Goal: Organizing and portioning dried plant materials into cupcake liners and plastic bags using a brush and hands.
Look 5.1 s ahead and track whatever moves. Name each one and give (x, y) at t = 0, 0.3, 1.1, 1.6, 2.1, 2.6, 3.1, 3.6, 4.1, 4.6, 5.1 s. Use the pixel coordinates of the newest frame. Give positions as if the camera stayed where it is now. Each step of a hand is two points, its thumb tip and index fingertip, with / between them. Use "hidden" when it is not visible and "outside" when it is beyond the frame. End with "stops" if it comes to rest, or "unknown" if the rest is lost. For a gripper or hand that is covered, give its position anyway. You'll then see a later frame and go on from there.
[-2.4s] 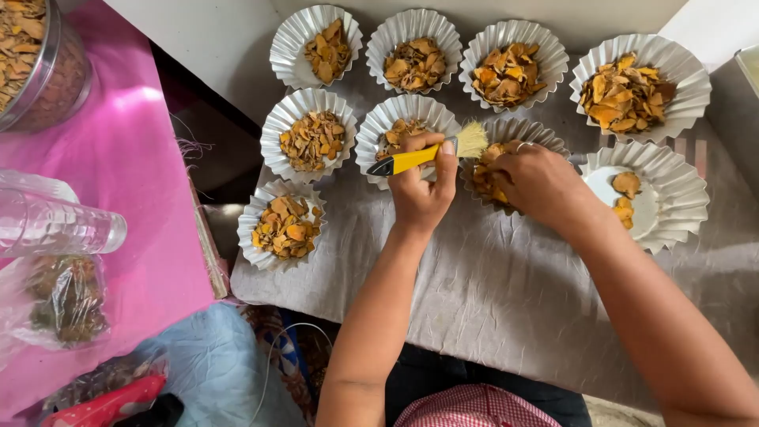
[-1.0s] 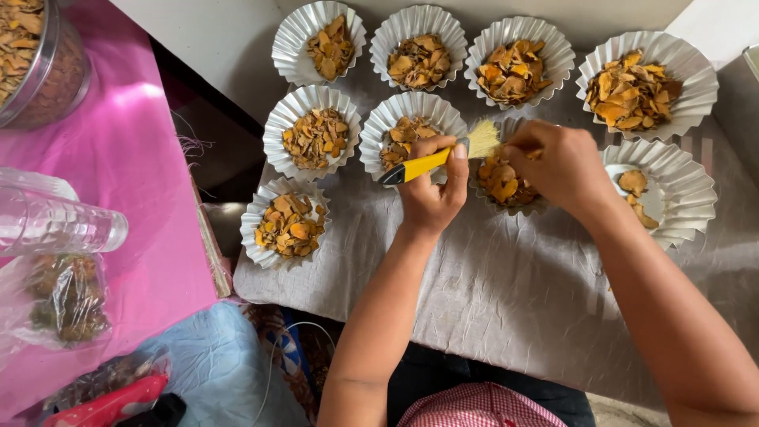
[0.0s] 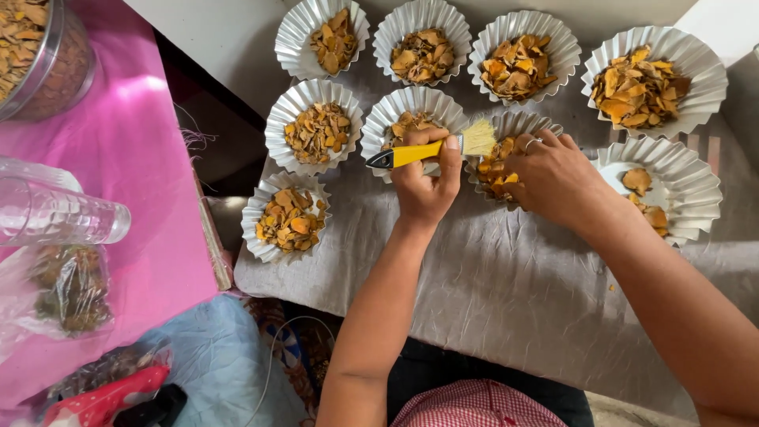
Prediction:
yellow-handled brush: (429, 149) (437, 153) (450, 155) (448, 154) (452, 155) (460, 157) (483, 168) (472, 158) (466, 156) (493, 168) (461, 156)
dried turmeric slice: hidden hidden hidden hidden hidden hidden (544, 154) (643, 178) hidden hidden hidden
left hand: (453, 142)/(447, 135) (462, 146)/(455, 139) (473, 147)/(468, 141) (471, 141)/(468, 136) (476, 150)/(472, 142) (484, 152)/(477, 142) (508, 166)/(503, 151) (495, 154)/(487, 139) (488, 147)/(481, 133) (514, 165)/(510, 156) (485, 147)/(480, 133)
right hand: (505, 189)/(495, 168) (519, 173)/(523, 172) (601, 172)/(615, 143) (504, 175)/(512, 169) (645, 193)/(651, 191) (541, 167)/(550, 167) (549, 149)/(549, 147) (649, 166)/(661, 144) (521, 158)/(523, 147) (651, 158)/(654, 163) (514, 155)/(522, 143)

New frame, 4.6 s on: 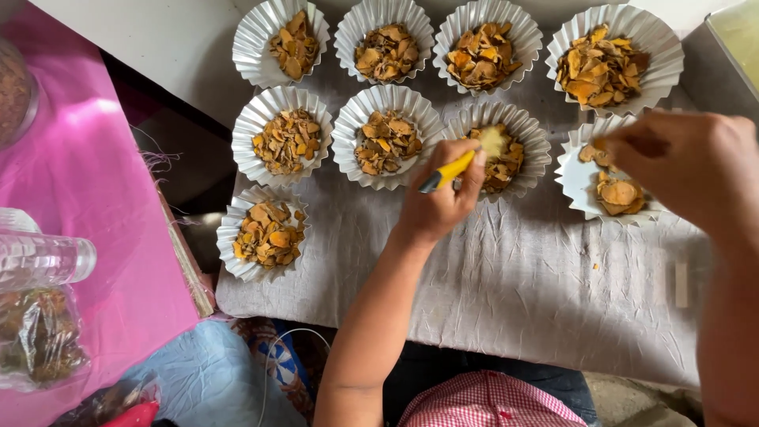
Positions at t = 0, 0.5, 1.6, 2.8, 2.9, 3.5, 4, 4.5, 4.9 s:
yellow-handled brush: (460, 164) (427, 156) (424, 151) (408, 152) (408, 150) (410, 152) (432, 155) (427, 152) (430, 158)
left hand: (480, 159)/(475, 150) (449, 144)/(442, 130) (447, 145)/(439, 140) (429, 136)/(424, 129) (426, 134)/(421, 127) (430, 136)/(425, 130) (452, 148)/(448, 139) stops
right hand: (611, 138)/(615, 142) (481, 147)/(488, 133) (507, 158)/(508, 148) (516, 146)/(511, 137) (480, 152)/(481, 142) (475, 155)/(481, 145) (544, 139)/(550, 136) (518, 170)/(522, 177) (507, 151)/(499, 143)

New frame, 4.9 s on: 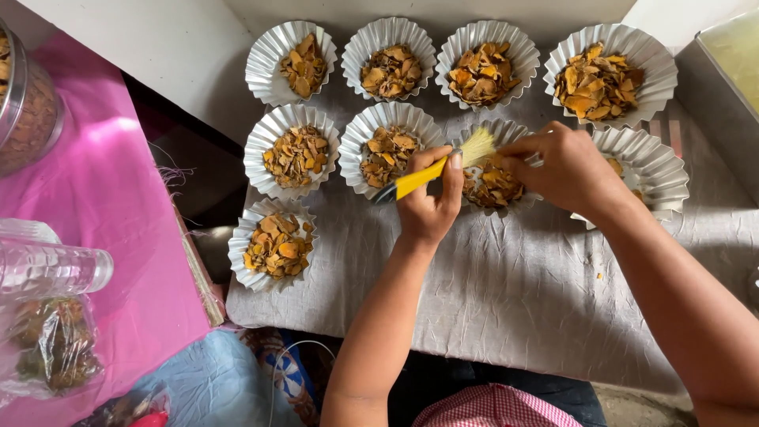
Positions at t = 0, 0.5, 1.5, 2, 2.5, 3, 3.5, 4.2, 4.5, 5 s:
yellow-handled brush: (433, 171) (435, 167) (440, 168) (435, 165) (423, 158) (424, 167) (433, 163) (430, 160) (431, 160) (441, 166)
left hand: (456, 157)/(450, 149) (457, 158)/(452, 146) (462, 157)/(458, 150) (457, 159)/(453, 151) (442, 148)/(436, 140) (453, 160)/(447, 149) (455, 157)/(450, 149) (451, 149)/(446, 144) (448, 150)/(443, 144) (459, 161)/(457, 153)
right hand: (507, 163)/(499, 155) (621, 192)/(626, 181) (502, 152)/(499, 142) (616, 174)/(609, 185) (467, 201)/(462, 177) (488, 176)/(489, 163) (627, 175)/(615, 172) (498, 193)/(502, 180) (488, 183)/(489, 173) (505, 157)/(505, 146)

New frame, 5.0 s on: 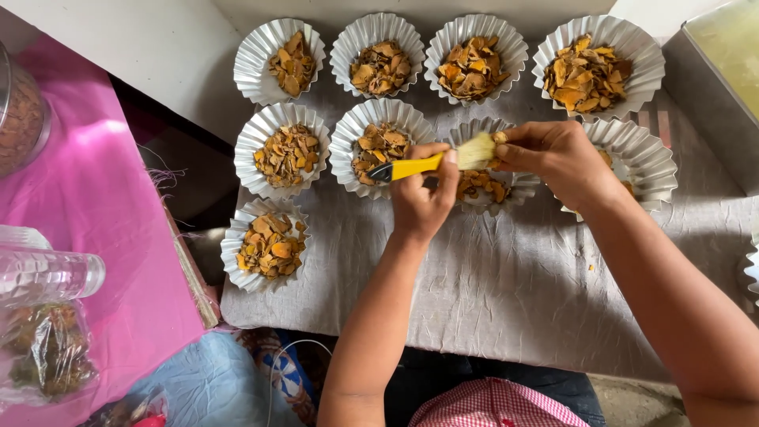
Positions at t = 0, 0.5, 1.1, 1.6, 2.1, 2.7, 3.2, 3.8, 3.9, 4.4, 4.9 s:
yellow-handled brush: (432, 163) (418, 162) (421, 156) (417, 154) (412, 160) (413, 159) (411, 160) (416, 161) (418, 161) (418, 160) (423, 156)
pinch of dried turmeric slices: (499, 140) (597, 170) hidden hidden hidden hidden hidden hidden hidden hidden hidden
pinch of dried turmeric slices: hidden hidden hidden hidden hidden hidden hidden (497, 141) (501, 142) (532, 149) hidden
left hand: (449, 158)/(447, 149) (442, 156)/(436, 148) (440, 148)/(435, 140) (436, 146)/(431, 139) (435, 154)/(432, 144) (435, 154)/(430, 144) (434, 150)/(429, 142) (440, 155)/(437, 146) (440, 154)/(437, 146) (441, 153)/(435, 149) (445, 151)/(439, 143)
right hand: (495, 152)/(495, 142) (608, 180)/(601, 161) (487, 189)/(486, 185) (464, 191)/(467, 170) (480, 154)/(479, 148) (587, 170)/(580, 159) (481, 183)/(477, 159) (484, 154)/(483, 151) (497, 149)/(498, 150) (555, 162)/(548, 152) (525, 181)/(523, 153)

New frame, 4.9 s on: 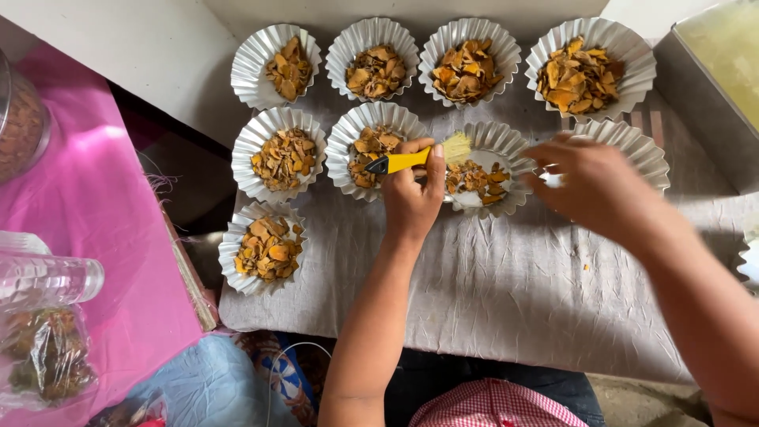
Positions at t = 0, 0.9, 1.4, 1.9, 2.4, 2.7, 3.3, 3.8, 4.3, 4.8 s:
pinch of dried turmeric slices: hidden hidden (490, 140) (564, 150) hidden hidden hidden hidden hidden hidden
right hand: (520, 182)/(517, 154) (461, 177)/(464, 165) (491, 146)/(489, 140) (571, 171)/(564, 151) (574, 168)/(567, 141) (485, 202)/(480, 177) (464, 190)/(466, 158) (454, 184)/(450, 172) (460, 176)/(458, 168) (503, 149)/(500, 143)

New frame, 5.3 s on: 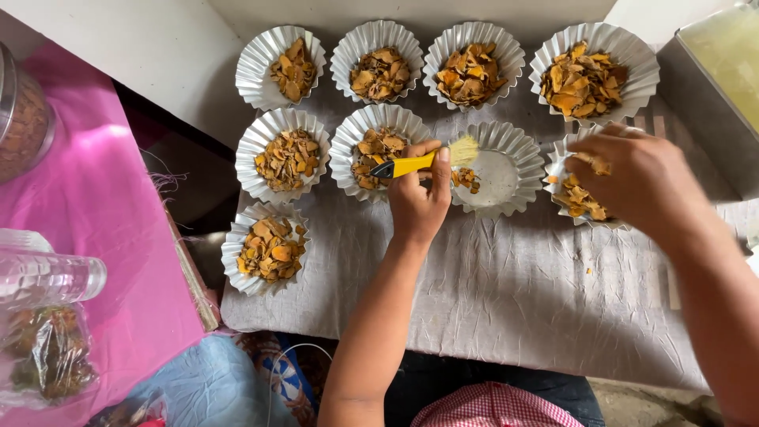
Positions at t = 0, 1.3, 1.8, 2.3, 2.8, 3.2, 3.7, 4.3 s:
yellow-handled brush: (425, 160) (409, 157) (407, 164) (418, 161) (414, 160) (412, 159) (407, 159) (402, 162)
left hand: (444, 156)/(440, 148) (429, 148)/(421, 140) (429, 158)/(429, 150) (439, 157)/(437, 150) (434, 151)/(429, 144) (432, 152)/(426, 145) (428, 149)/(422, 143) (424, 155)/(423, 149)
right hand: (569, 165)/(570, 143) (456, 175)/(455, 167) (536, 156)/(529, 154) (598, 145)/(589, 139) (463, 185)/(462, 185) (454, 187)/(453, 179) (454, 179)/(456, 176) (554, 160)/(547, 149)

